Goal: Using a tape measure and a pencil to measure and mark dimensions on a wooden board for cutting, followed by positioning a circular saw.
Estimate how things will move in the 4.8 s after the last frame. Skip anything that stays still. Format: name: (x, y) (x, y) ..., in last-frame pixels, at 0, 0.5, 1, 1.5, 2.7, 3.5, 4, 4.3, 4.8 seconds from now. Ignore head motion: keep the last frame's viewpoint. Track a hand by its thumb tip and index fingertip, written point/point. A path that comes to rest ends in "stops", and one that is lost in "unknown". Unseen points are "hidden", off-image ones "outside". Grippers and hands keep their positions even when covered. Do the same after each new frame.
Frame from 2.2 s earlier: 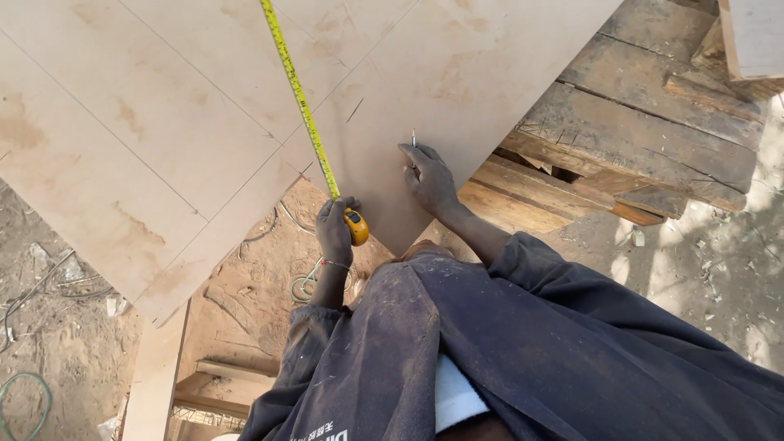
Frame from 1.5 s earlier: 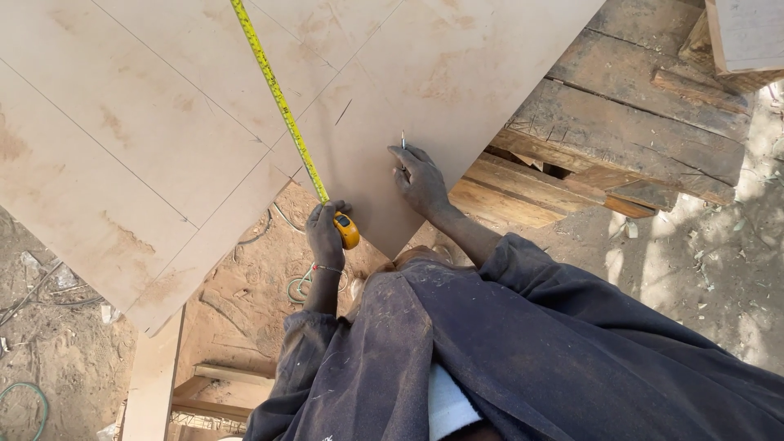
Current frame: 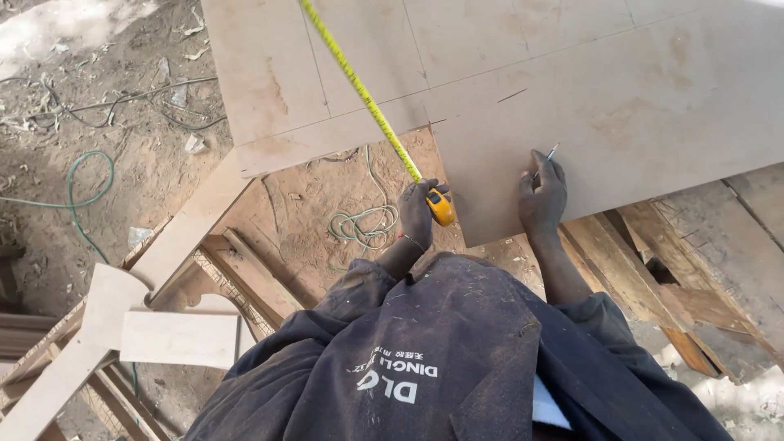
yellow tape measure: (441, 207) (455, 222) (462, 228) (467, 231) (473, 241) (481, 246) (476, 246) (474, 244) (469, 247)
left hand: (426, 180)/(436, 182) (463, 197)/(463, 200) (477, 204)/(479, 207) (480, 207)/(482, 212) (490, 211)/(490, 216) (503, 217)/(502, 227) (496, 217)/(496, 225) (493, 218)/(493, 227) (486, 217)/(486, 224)

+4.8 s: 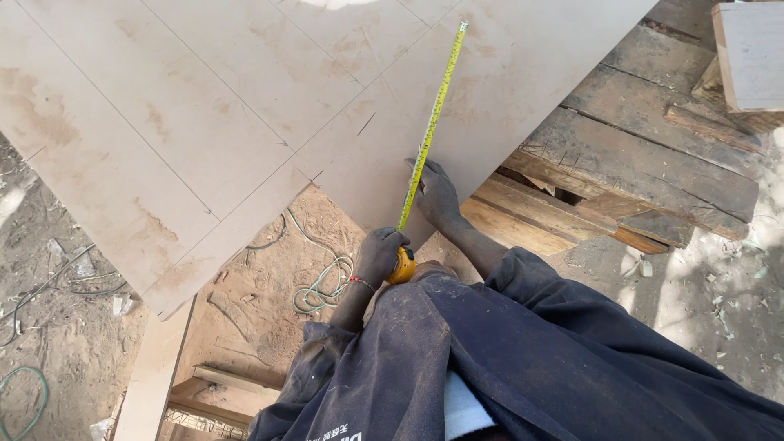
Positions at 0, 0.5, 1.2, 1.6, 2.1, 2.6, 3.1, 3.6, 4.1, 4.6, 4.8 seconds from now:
short pencil: (421, 154) (424, 154) (471, 172) stops
right hand: (413, 180)/(407, 158) (416, 177)/(411, 159) (462, 191)/(457, 174) stops

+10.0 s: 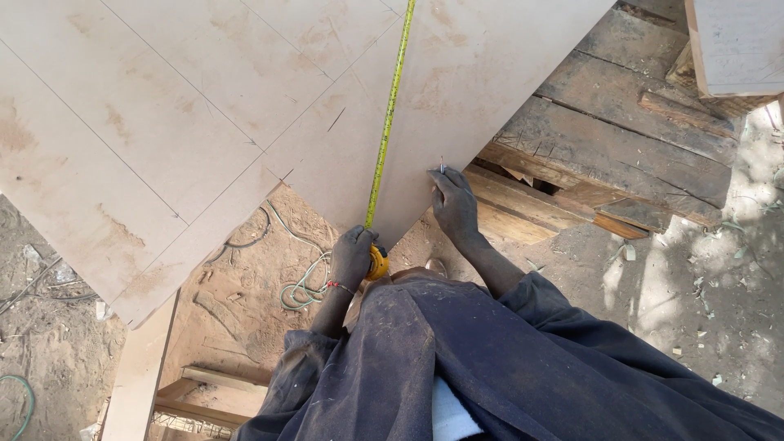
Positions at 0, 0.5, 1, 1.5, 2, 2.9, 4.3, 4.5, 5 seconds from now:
yellow tape measure: (379, 262) (379, 263) (377, 263) (387, 224) (537, 134) (588, 126) stops
short pencil: (441, 165) (442, 166) (441, 166) (402, 199) hidden hidden hidden hidden hidden
large notched wooden board with pencil lines: (270, 100) (270, 100) (270, 100) (270, 100) (270, 100) (270, 100) (270, 100) (270, 100) (278, 84)
left hand: (373, 231)/(378, 237) (375, 232)/(377, 240) (374, 231)/(378, 238) (365, 203)/(373, 205) (395, 206)/(387, 197) (375, 241)/(372, 235) (219, 259)/(222, 251) (115, 276)/(104, 269) (119, 257)/(122, 272)
right hand: (436, 187)/(428, 172) (437, 187)/(428, 171) (436, 186)/(428, 171) (384, 240)/(383, 206) (540, 128)/(553, 120) unknown

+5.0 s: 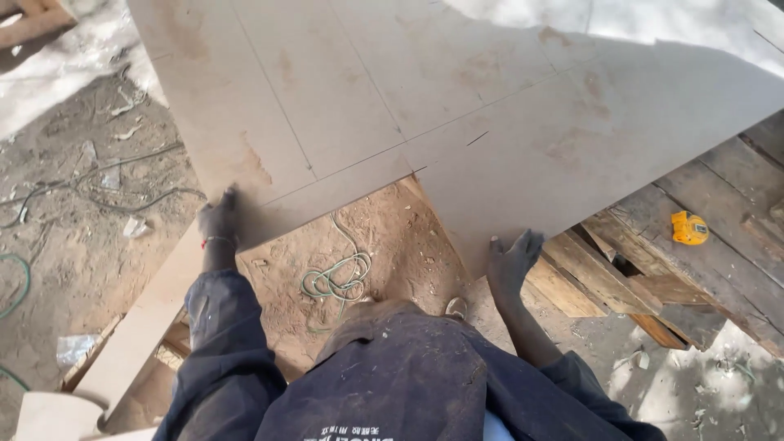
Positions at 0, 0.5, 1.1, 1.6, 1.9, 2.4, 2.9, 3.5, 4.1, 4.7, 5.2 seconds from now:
large notched wooden board with pencil lines: (423, 92) (423, 96) (439, 120) (437, 154) (444, 134) (430, 147) (469, 144) (485, 165) (445, 164) (408, 179) (414, 172)
left hand: (231, 188)/(220, 202) (282, 243)/(274, 259) (409, 280)/(403, 295) (427, 289)/(421, 291) (436, 287)/(437, 296) (443, 308)/(440, 310) (439, 296)/(431, 294) (493, 339)/(483, 336) (347, 279)/(351, 282) (409, 299)/(409, 305) (397, 321)/(393, 323)
right hand: (495, 239)/(531, 231) (549, 233)/(580, 227) (632, 188)/(655, 174) (647, 182)/(664, 170) (604, 222)/(600, 228) (508, 254)/(503, 261) (503, 248)/(497, 249) (548, 274)/(543, 274) (542, 295)/(543, 299) (543, 290)/(531, 292) (543, 292)/(529, 293)

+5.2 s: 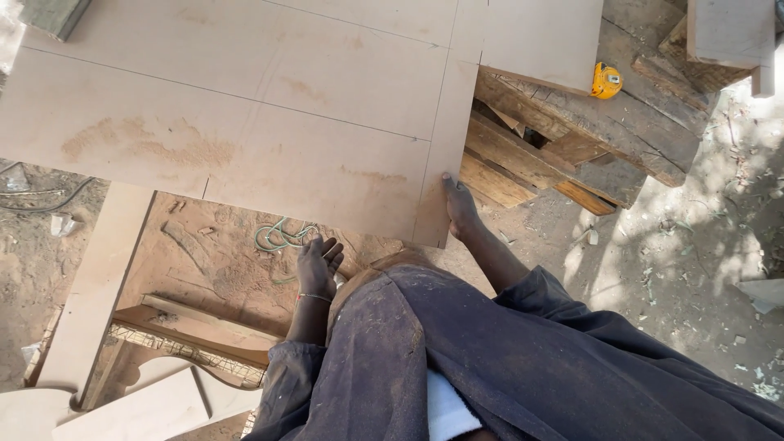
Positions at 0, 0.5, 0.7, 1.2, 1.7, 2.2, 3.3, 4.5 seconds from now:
large notched wooden board with pencil lines: (300, 80) (306, 71) (308, 62) (311, 55) (307, 55) (309, 55) (265, 124) (322, 172)
left hand: (316, 233)/(318, 238) (314, 231)/(323, 236) (315, 231)/(324, 237) (311, 230)/(322, 233) (269, 203)/(282, 207) (252, 177)/(248, 192) (212, 252)/(207, 263) (218, 380)/(235, 379)
right hand: (440, 168)/(435, 176) (440, 168)/(437, 175) (439, 167)/(434, 175) (440, 168)/(433, 179) (443, 171)/(437, 182) (443, 173)/(439, 183) (410, 250)/(406, 260) (437, 294)/(414, 296)

